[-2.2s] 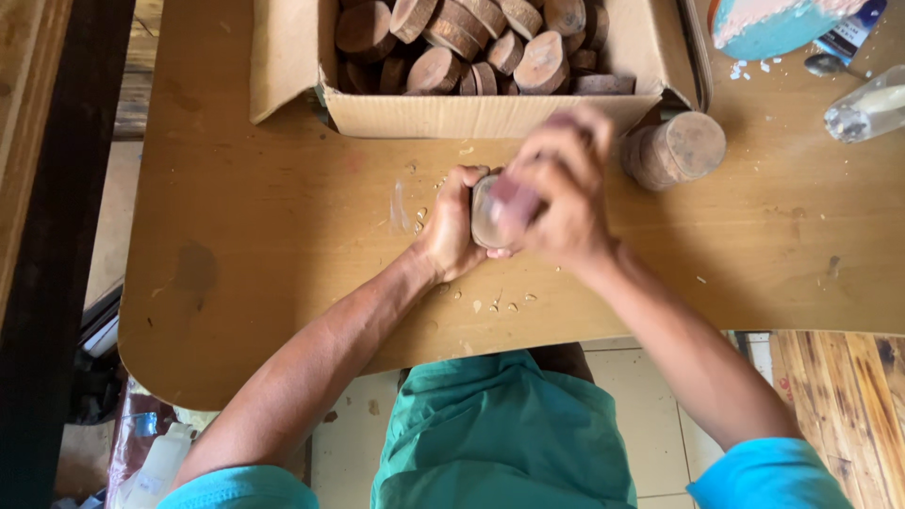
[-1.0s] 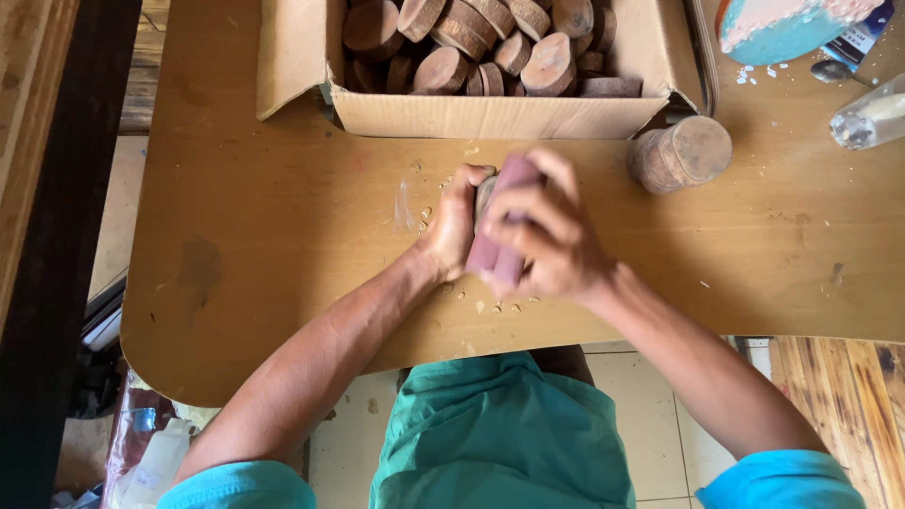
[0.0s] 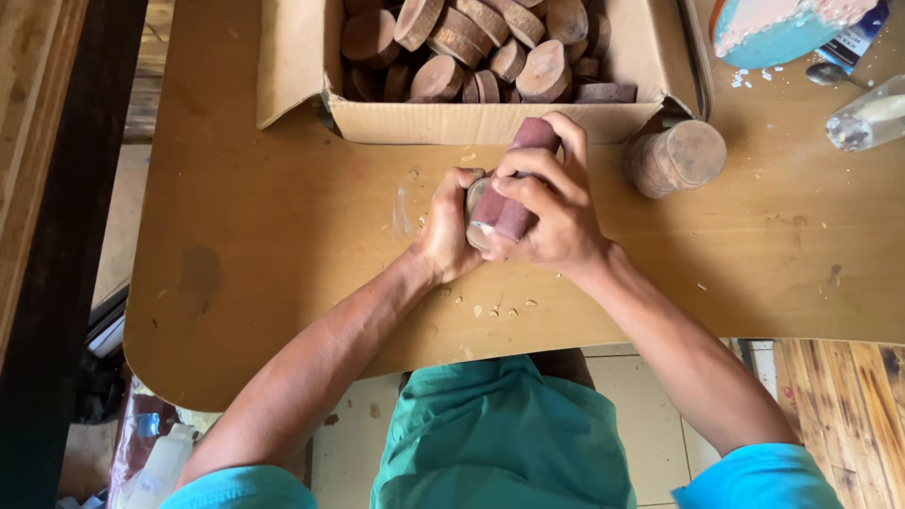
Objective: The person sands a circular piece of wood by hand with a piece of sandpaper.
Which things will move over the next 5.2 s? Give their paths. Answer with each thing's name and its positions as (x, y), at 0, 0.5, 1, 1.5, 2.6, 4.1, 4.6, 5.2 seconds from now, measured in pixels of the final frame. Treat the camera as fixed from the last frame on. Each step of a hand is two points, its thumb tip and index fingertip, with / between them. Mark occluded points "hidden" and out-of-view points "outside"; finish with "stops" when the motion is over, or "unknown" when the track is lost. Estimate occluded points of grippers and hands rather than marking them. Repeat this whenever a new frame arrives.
maroon sandpaper roll: (518, 178) (499, 219) (487, 265) (483, 265) (506, 234) (514, 216) (506, 259) (531, 226)
right hand: (468, 238)/(494, 188) (464, 267)/(480, 231) (461, 311)/(468, 280) (458, 313)/(463, 281) (474, 279)/(488, 244) (488, 281)/(499, 228) (474, 309)/(492, 268) (499, 257)/(517, 235)

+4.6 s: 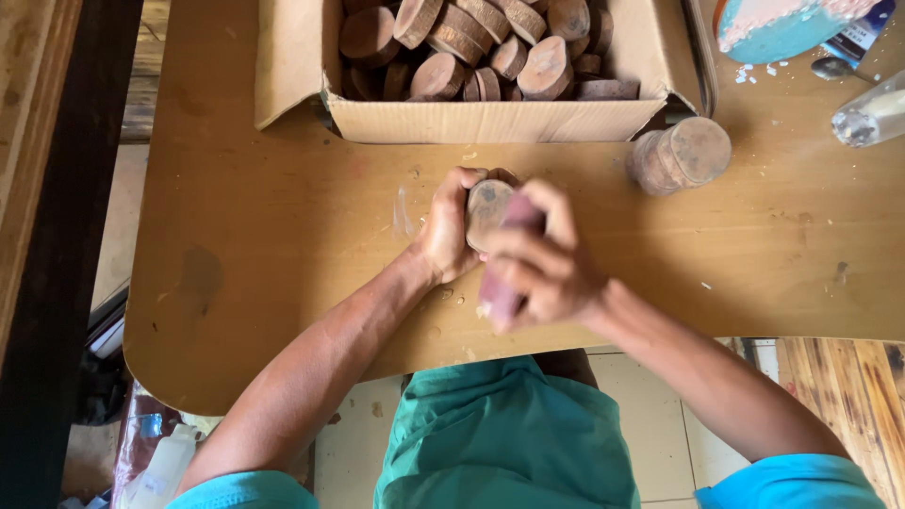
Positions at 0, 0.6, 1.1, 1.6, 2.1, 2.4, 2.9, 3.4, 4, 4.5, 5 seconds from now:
maroon sandpaper roll: (511, 259) (535, 226) (547, 200) (544, 168) (537, 172) (517, 188) (518, 183) (510, 192) (514, 199) (497, 231) (582, 139)
left hand: (484, 174)/(514, 185) (483, 167)/(509, 190) (488, 171)/(516, 195) (490, 169)/(512, 188) (486, 172)/(510, 195) (487, 176)/(498, 194) (486, 174)/(513, 200) (483, 174)/(498, 193) (488, 179)/(499, 193) (485, 172)/(494, 194) (480, 147)/(518, 177)
right hand: (478, 310)/(496, 268) (503, 257)/(522, 234) (506, 241)/(529, 205) (494, 216)/(528, 180) (492, 217)/(523, 178) (473, 234)/(499, 192) (477, 228)/(499, 185) (469, 247)/(489, 199) (473, 246)/(492, 205) (472, 296)/(484, 249) (562, 156)/(572, 126)

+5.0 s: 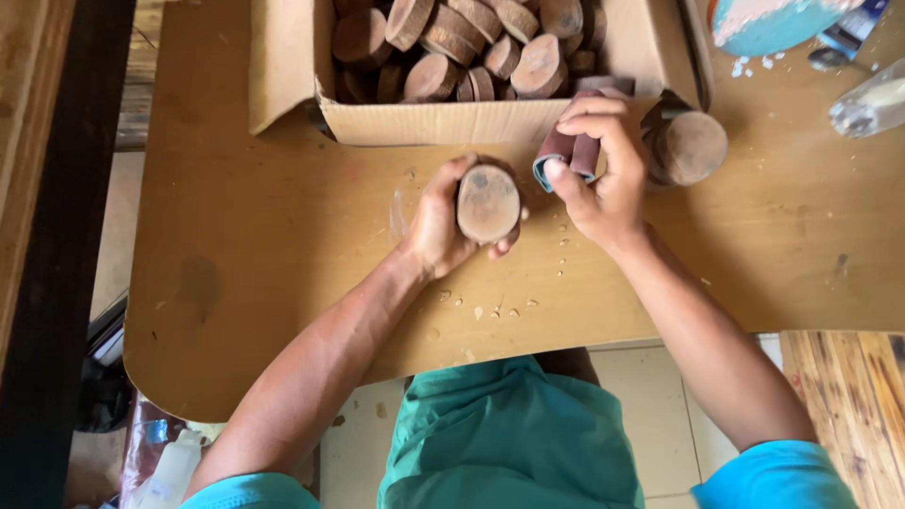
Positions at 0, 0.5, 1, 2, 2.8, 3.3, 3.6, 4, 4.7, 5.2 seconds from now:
round wooden piece: (488, 204) (480, 187) (506, 175) (521, 192) (518, 204) (521, 212) (523, 213) (523, 207) (520, 212) (516, 207)
maroon sandpaper roll: (574, 144) (532, 239) (557, 226) (575, 206) (550, 191) (559, 191) (570, 173) (565, 161) (533, 204) (531, 191)
left hand: (474, 154)/(512, 182) (448, 137)/(482, 146) (524, 217)/(500, 138) (535, 234)/(519, 134) (530, 239)/(511, 169) (531, 251)/(527, 176) (533, 253)/(526, 175) (532, 250)/(523, 172) (532, 261)/(533, 181) (512, 245)/(530, 171)
right hand: (554, 162)/(565, 131) (493, 287)/(502, 236) (521, 276)/(533, 212) (548, 241)/(565, 181) (526, 205)/(546, 170) (536, 202)/(560, 170) (546, 183)/(571, 151) (534, 180)/(561, 148) (501, 255)/(518, 214) (493, 239)/(511, 194)

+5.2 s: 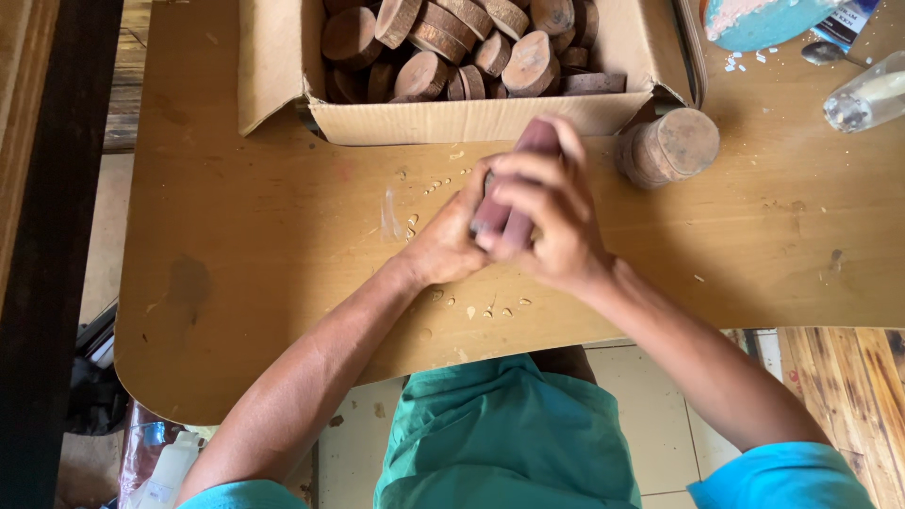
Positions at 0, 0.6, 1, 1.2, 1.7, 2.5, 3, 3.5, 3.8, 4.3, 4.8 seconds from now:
maroon sandpaper roll: (518, 185) (542, 161) (580, 145) (587, 143) (533, 196) (560, 190) (540, 199) (524, 201) (522, 197) (534, 193) (525, 189)
left hand: (502, 240)/(518, 166) (517, 243)/(520, 162) (524, 251)/(526, 173) (524, 250)/(527, 169) (518, 261)/(530, 169) (521, 256)/(528, 170) (520, 258)/(525, 172) (527, 262)/(525, 163) (521, 257)/(521, 167) stops
right hand: (480, 235)/(498, 190) (500, 190)/(522, 165) (536, 170)/(566, 151) (566, 171)/(590, 123) (521, 283)/(513, 185) (511, 243)/(575, 156) (512, 274)/(546, 174) (510, 275)/(524, 162) (504, 262)/(559, 151) (511, 264)/(559, 158) (510, 253)/(535, 164)

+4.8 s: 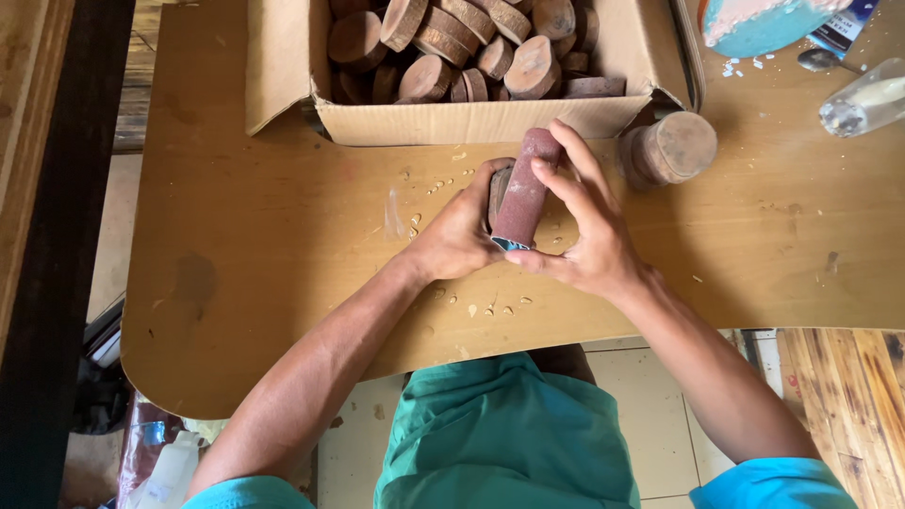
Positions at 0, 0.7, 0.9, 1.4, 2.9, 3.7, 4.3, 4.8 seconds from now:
maroon sandpaper roll: (526, 189) (560, 142) (528, 184) (554, 150) (532, 190) (530, 178) (542, 160) (562, 158)
right hand: (511, 252)/(536, 164) (523, 194)/(571, 114) (501, 251)/(540, 155) (520, 193)/(563, 121) (498, 236)/(529, 185) (492, 217)/(522, 173) (512, 199)/(537, 157) (530, 195)/(565, 152)

